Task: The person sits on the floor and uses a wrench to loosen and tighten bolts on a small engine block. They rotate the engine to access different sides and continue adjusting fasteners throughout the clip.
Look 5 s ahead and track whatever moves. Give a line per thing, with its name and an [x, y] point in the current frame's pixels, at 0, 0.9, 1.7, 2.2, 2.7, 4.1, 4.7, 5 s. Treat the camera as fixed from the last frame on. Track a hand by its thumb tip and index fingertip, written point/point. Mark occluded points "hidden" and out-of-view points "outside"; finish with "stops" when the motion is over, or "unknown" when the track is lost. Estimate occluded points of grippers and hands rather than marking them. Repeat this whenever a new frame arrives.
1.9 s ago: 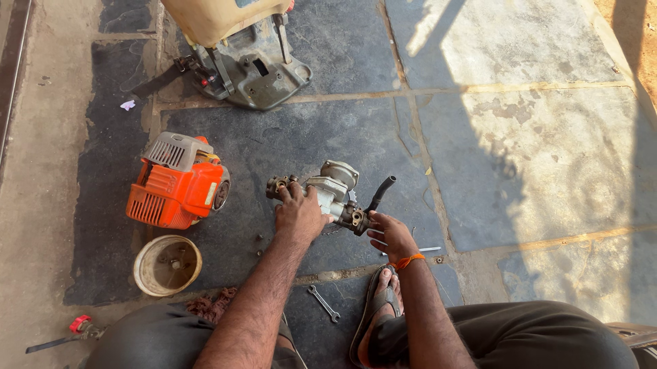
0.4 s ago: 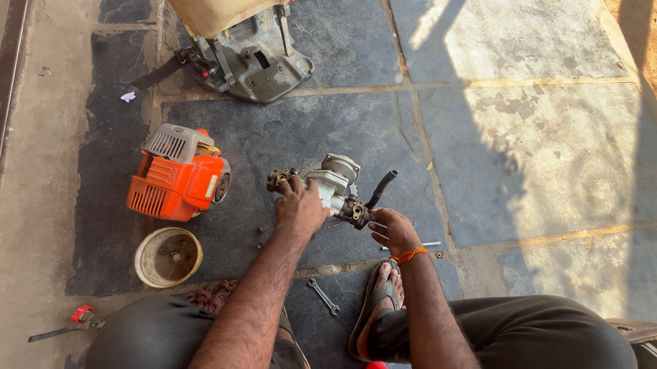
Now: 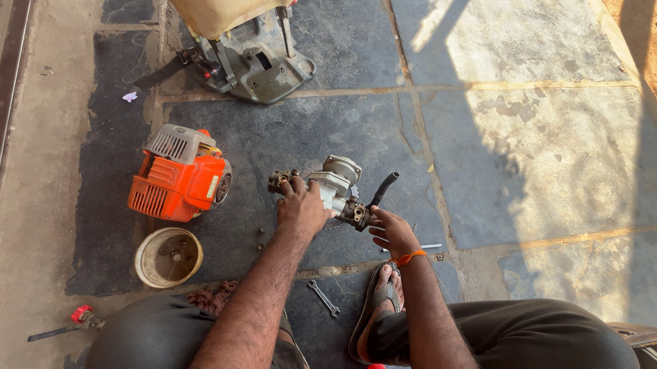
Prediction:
long dark bolt: hidden [372, 215] [379, 217] [361, 250] hidden [290, 242] stops
left hand: [334, 215]/[309, 183] [333, 215]/[310, 181] [331, 217]/[306, 182] [332, 217]/[306, 182] [328, 222]/[305, 181] [349, 229]/[342, 238] [354, 253]/[348, 256] [345, 215]/[326, 206]
right hand: [376, 211]/[371, 215] [382, 213]/[376, 215] [377, 219]/[376, 215] [361, 249]/[356, 254] [311, 248]/[316, 250] [383, 229]/[375, 236] [373, 243]/[372, 247] [385, 235]/[373, 246]

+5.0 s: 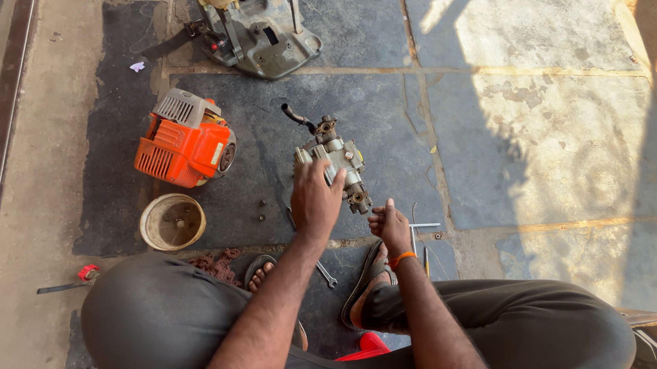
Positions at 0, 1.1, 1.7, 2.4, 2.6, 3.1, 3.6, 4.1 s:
silver and brass engine pump block with black hose: [335, 161] [322, 150] stops
small steel open-ended wrench: [324, 273] [318, 266] [381, 200] [379, 182] [378, 181] [377, 178] [374, 180] [376, 184]
left hand: [344, 172]/[326, 165] [344, 190]/[308, 174] [349, 163]/[332, 126] [340, 164]/[336, 142] [339, 161]/[336, 140] [349, 151]/[350, 136] [351, 154]/[358, 132] [352, 159]/[353, 138]
right hand: [383, 201]/[371, 212] [314, 272]/[319, 274] [376, 202]/[368, 207] [372, 179]/[375, 182] [370, 178]/[374, 180] [368, 177]/[374, 179] [366, 178]/[372, 178] [364, 172]/[364, 186]

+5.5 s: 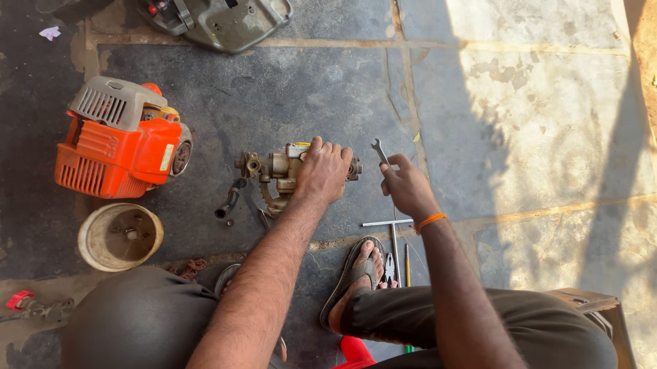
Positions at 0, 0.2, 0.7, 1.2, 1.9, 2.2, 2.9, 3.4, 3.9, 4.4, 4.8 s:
small steel open-ended wrench: [385, 159] [384, 153] [394, 155] [369, 137] [358, 142] [360, 151] [372, 145] [377, 134] [366, 133] [359, 139] [358, 140]
left hand: [335, 179]/[337, 156] [335, 177]/[337, 155] [333, 170]/[337, 149] [336, 167]/[339, 150] [334, 170]/[338, 149] [333, 176]/[339, 153] [335, 167]/[337, 150] [339, 166]/[339, 146] stops
right hand: [385, 167]/[387, 167] [386, 150]/[391, 149] [426, 96]/[404, 124] [388, 80]/[380, 103] [360, 88]/[356, 106] [369, 95]/[366, 108] [402, 116]/[380, 144] [415, 83]/[395, 109] [374, 73]/[371, 97] [354, 88]/[358, 103] [350, 90]/[354, 104]

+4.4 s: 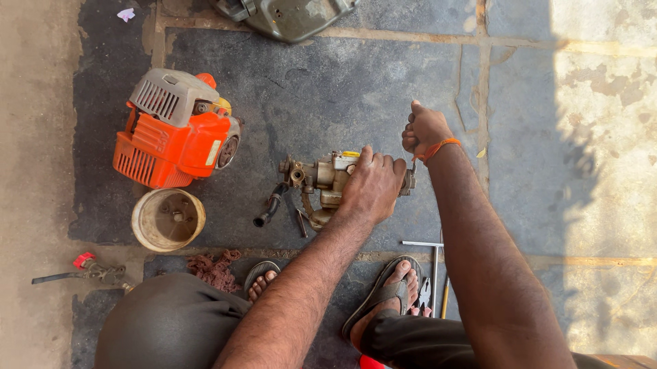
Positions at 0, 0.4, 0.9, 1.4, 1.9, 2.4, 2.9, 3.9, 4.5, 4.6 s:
silver and brass engine pump block with black hose: [344, 177] [344, 177] [345, 175] [340, 192] [346, 219] [342, 205] [343, 204] [345, 201] stops
small steel open-ended wrench: [414, 160] [412, 162] [435, 182] [430, 213] [426, 236] [422, 254] [419, 259] [422, 259] hidden hidden
left hand: [385, 187]/[390, 164] [386, 187]/[390, 166] [381, 187]/[386, 172] [383, 234]/[398, 188] [352, 272]/[332, 210] [343, 271]/[316, 199] [341, 274]/[316, 198] [349, 231]/[315, 191] [342, 222]/[314, 187] [342, 222]/[314, 188]
right hand: [417, 101]/[418, 119] [412, 103]/[414, 121] [482, 161]/[452, 183] [423, 191]/[417, 194] [415, 205]/[411, 208] [410, 206]/[408, 202] [410, 206]/[408, 211] [413, 203]/[409, 208] [414, 203]/[413, 206] [414, 203]/[415, 207]

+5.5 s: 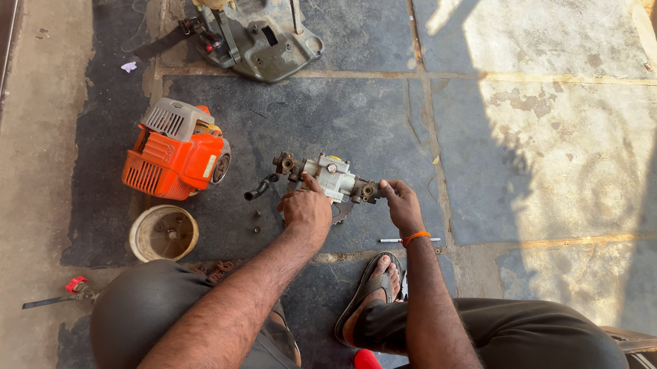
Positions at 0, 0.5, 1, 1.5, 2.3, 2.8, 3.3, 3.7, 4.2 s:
small steel open-ended wrench: hidden [392, 223] hidden hidden hidden hidden [409, 166] [409, 151] [406, 166]
right hand: [382, 182]/[380, 188] [381, 184]/[379, 188] [381, 186]/[381, 187] [382, 186]/[380, 187] [383, 189]/[381, 187] [385, 185]/[384, 183] [415, 141]/[402, 147] [402, 148]/[394, 157] [410, 151]/[401, 158]

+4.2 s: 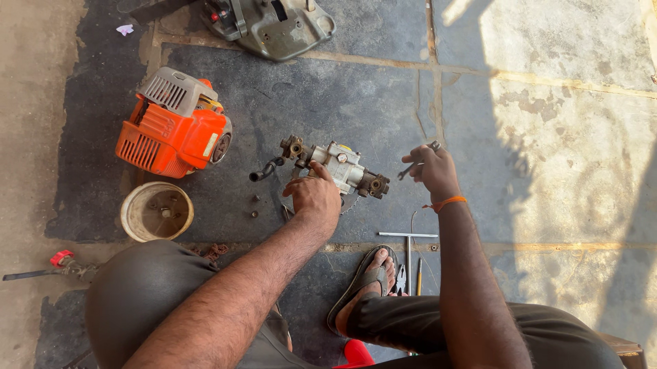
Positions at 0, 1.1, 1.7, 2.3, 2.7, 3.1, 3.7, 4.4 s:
small steel open-ended wrench: [417, 162] [407, 157] [408, 159] [385, 183] [409, 180] [403, 173] [415, 175] [407, 175]
right hand: [423, 147]/[412, 152] [405, 151]/[401, 157] [402, 154]/[399, 161] [374, 182]/[379, 183] [390, 180]/[392, 177] [397, 175]/[397, 171] [420, 170]/[411, 172] [413, 170]/[402, 172]

